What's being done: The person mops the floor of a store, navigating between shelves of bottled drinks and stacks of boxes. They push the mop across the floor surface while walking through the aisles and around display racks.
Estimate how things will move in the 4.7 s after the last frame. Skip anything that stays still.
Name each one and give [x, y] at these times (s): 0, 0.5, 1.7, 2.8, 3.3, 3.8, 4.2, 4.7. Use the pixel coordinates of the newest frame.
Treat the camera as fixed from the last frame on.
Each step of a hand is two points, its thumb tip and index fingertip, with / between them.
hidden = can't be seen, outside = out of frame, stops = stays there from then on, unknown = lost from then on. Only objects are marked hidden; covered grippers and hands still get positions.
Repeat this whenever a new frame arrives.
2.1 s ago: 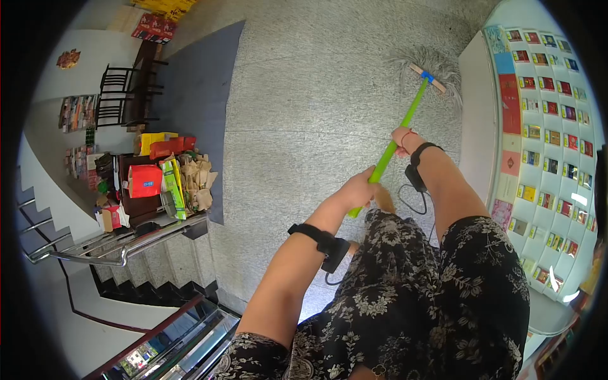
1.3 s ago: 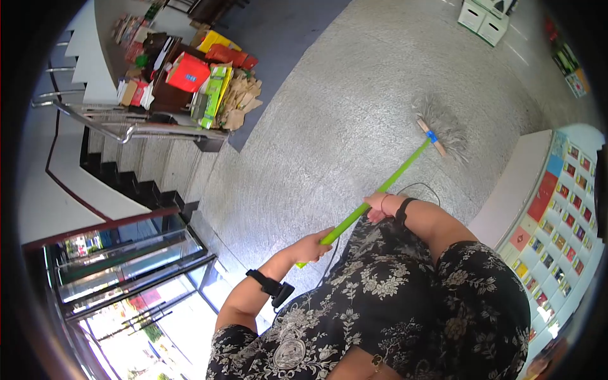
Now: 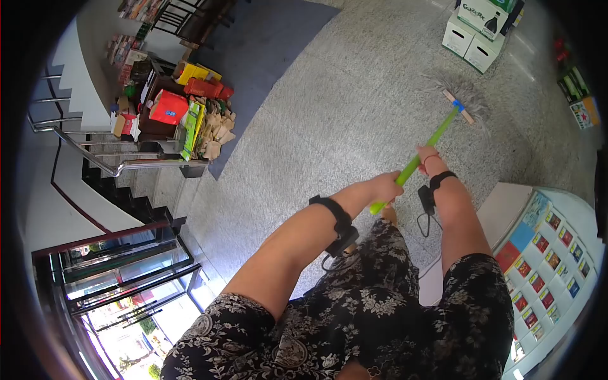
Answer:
string mop with green handle: [433, 140] [382, 193] [518, 114] [473, 151] [532, 100] [550, 76] [544, 73] [522, 70]
left hand: [403, 192]/[403, 175] [318, 263]/[323, 240] [515, 147]/[506, 136] [437, 211]/[430, 187] [530, 121]/[519, 112] [559, 90]/[550, 86] [547, 83]/[536, 77] [507, 55]/[495, 52]
right hand: [417, 145]/[418, 158] [351, 213]/[358, 219] [498, 125]/[494, 132] [443, 163]/[445, 182] [511, 104]/[510, 116] [537, 84]/[535, 89] [527, 79]/[527, 87] [503, 76]/[501, 92]

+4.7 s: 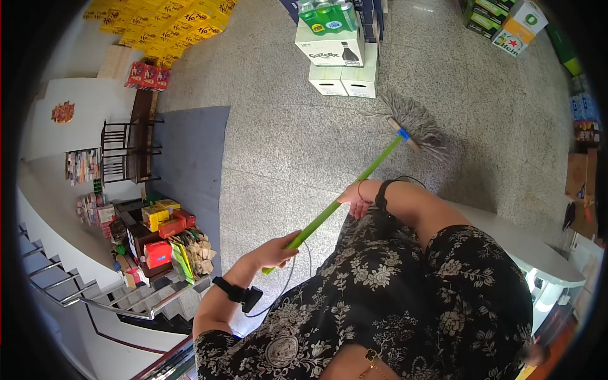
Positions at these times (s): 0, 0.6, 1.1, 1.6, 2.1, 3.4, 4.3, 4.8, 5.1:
string mop with green handle: [361, 178] [445, 93] [490, 54] [460, 67] [428, 85] outside [446, 25] outside outside
left hand: [300, 252]/[301, 231] [416, 116]/[415, 110] [481, 65]/[477, 66] [439, 80]/[431, 73] [396, 153]/[387, 137] [449, 2]/[440, 4] [453, 53]/[438, 50] outside outside
right hand: [341, 200]/[350, 207] [424, 99]/[421, 109] [477, 63]/[476, 70] [437, 82]/[436, 92] [406, 117]/[413, 130] [427, 4]/[431, 10] [439, 36]/[446, 49] outside/[452, 1] outside

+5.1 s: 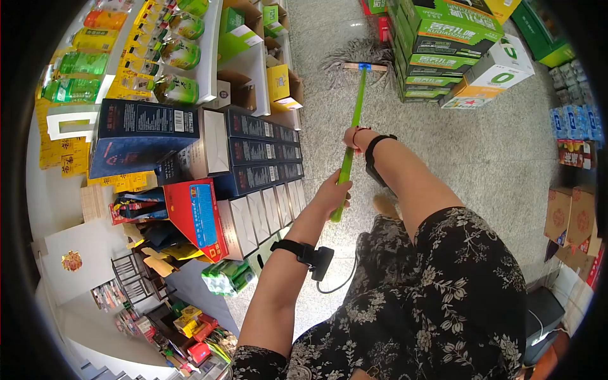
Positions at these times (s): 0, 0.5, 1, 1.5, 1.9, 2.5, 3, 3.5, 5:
string mop with green handle: [355, 122] [340, 180] [330, 250] [335, 136] [328, 48] [316, 91] [312, 159] [309, 62] [298, 127]
left hand: [351, 185]/[346, 173] [329, 260]/[322, 243] [319, 331]/[312, 313] [331, 216]/[326, 203] [329, 81]/[327, 82] [309, 150]/[307, 143] [301, 253]/[297, 236] [301, 107]/[299, 104] [282, 229]/[277, 210]
right hand: [347, 142]/[354, 147] [333, 217]/[333, 209] [323, 280]/[337, 279] [327, 166]/[340, 173] [320, 70]/[328, 76] [309, 117]/[317, 122] [305, 200]/[322, 203] [307, 98]/[312, 97] [283, 178]/[307, 178]

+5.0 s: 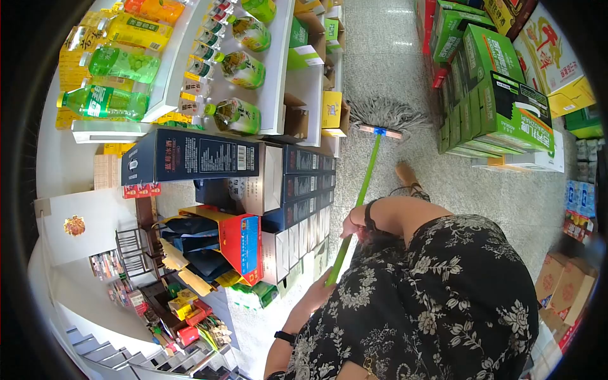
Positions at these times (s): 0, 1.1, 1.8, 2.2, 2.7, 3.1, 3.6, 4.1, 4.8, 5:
string mop with green handle: [362, 194] [391, 48] [360, 124] [356, 111] [357, 25] [353, 2] [347, 28] [347, 51] outside outside
left hand: [335, 284]/[332, 265] [390, 62]/[387, 62] [340, 197]/[336, 185] [343, 172]/[339, 163] [351, 41]/[351, 43] [351, 8]/[350, 12] [337, 50]/[337, 53] [335, 90]/[330, 88] outside outside
right hand: [340, 237]/[360, 240] [386, 78]/[386, 77] [348, 155]/[358, 163] [346, 137]/[355, 145] [351, 48]/[355, 51] [354, 23]/[356, 26] [343, 51]/[349, 56] [338, 76]/[349, 83] outside outside

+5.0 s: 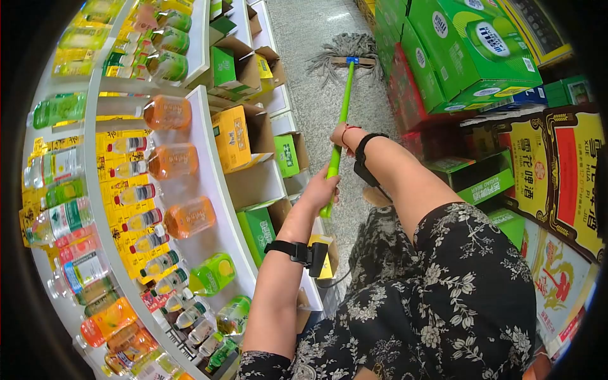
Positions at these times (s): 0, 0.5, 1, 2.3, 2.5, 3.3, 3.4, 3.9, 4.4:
string mop with green handle: [343, 119] [334, 175] [324, 227] [312, 56] [304, 95] [292, 119] [284, 89] [267, 13] [270, 35]
left hand: [340, 181]/[335, 167] [324, 261]/[318, 243] [315, 306]/[311, 289] [304, 101]/[303, 97] [291, 162]/[290, 151] [287, 193]/[283, 182] [278, 153]/[276, 147] [263, 29]/[265, 32] [262, 63]/[263, 64]
right hand: [334, 142]/[340, 145] [321, 213]/[334, 215] [312, 261]/[330, 264] [303, 80]/[316, 75] [297, 130]/[310, 129] [293, 151]/[303, 155] [282, 117]/[293, 121] [265, 29]/[271, 33] [268, 64]/[278, 65]

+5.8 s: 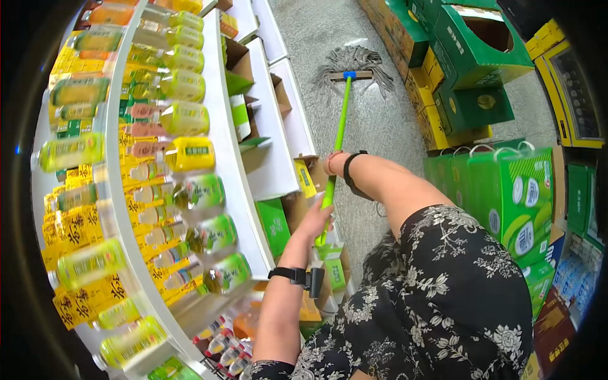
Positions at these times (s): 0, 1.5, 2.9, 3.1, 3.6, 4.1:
string mop with green handle: [339, 140] [333, 178] [318, 109] [321, 132] [317, 78] outside
left hand: [334, 211]/[330, 197] [324, 263]/[320, 246] [312, 197]/[308, 184] [317, 232]/[311, 218] [311, 151]/[307, 142] [306, 2]/[306, 6]
right hand: [337, 174]/[340, 168] [320, 216]/[333, 215] [307, 151]/[327, 153] [310, 181]/[330, 181] [303, 112]/[321, 115] [307, 5]/[313, 10]

